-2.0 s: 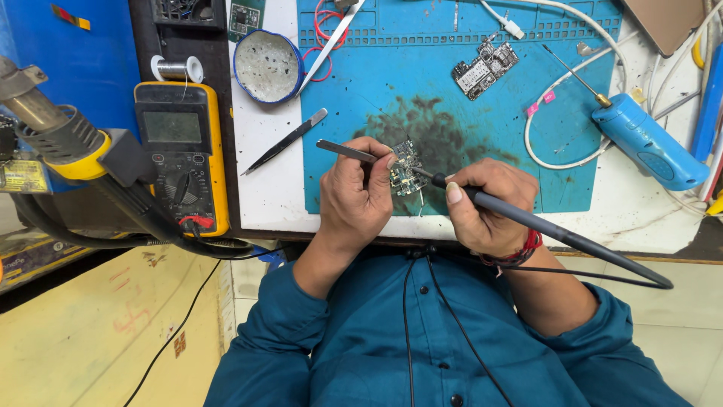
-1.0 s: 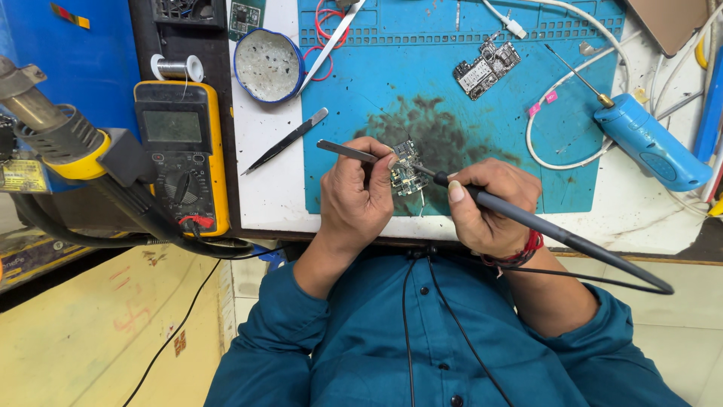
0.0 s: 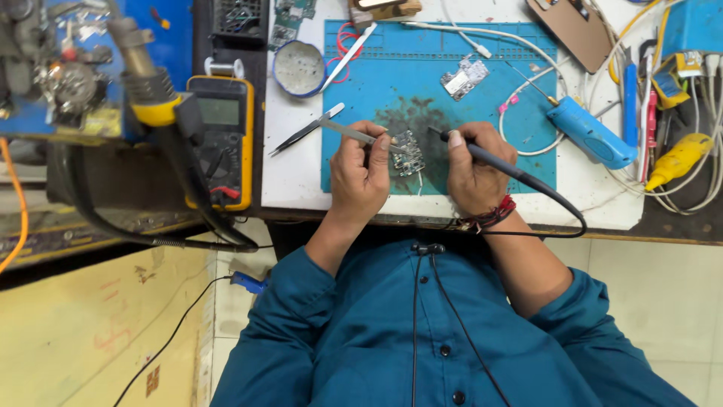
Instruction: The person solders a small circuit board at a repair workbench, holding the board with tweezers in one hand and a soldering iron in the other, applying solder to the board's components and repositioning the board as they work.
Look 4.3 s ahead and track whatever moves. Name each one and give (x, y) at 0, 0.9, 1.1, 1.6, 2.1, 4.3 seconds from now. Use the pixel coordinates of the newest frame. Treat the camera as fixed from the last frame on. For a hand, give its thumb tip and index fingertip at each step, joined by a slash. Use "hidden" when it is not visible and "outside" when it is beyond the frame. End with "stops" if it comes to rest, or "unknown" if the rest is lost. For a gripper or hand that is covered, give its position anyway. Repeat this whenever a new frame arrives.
dark gray soldering iron: (499, 165) (525, 135) (529, 123) (481, 150) (438, 139) (499, 161)
silver tweezers: (359, 136) (359, 134) (361, 123) (357, 142) (351, 126) (384, 99)
left hand: (387, 135)/(380, 128) (382, 133)/(380, 128) (385, 117)/(382, 116) (387, 142)/(384, 136) (377, 126)/(373, 121) (286, 21)/outside
right hand: (455, 133)/(457, 136) (484, 106)/(488, 116) (485, 91)/(485, 94) (453, 140)/(460, 104) (410, 146)/(431, 96) (459, 132)/(461, 128)

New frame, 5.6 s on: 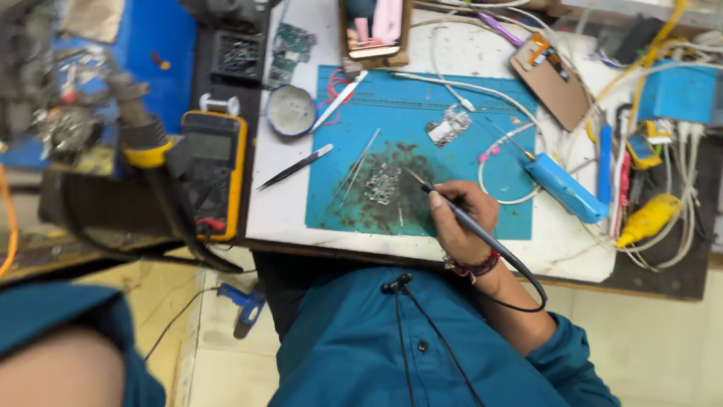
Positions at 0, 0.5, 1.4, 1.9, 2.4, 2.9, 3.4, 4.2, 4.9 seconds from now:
dark gray soldering iron: (465, 220) (465, 213) (465, 212) (462, 211) (456, 203) (468, 221) (459, 225) stops
silver tweezers: (360, 164) (360, 164) (360, 164) (358, 152) (363, 182) (354, 170) (365, 170) stops
small dark green circuit board: (383, 184) (383, 184) (383, 184) (383, 184) (377, 180) (389, 172) (393, 175) stops
left hand: (151, 310)/(91, 202) (83, 378)/outside (380, 169)/(367, 136) (356, 163)/(350, 161) (380, 196)/(362, 166) (358, 175)/(361, 164) (387, 172)/(386, 163) stops
right hand: (437, 195)/(440, 189) (437, 190)/(441, 184) (435, 187)/(441, 177) (431, 187)/(439, 183) (436, 187)/(452, 156) (438, 193)/(444, 189) (428, 199)/(434, 196) stops

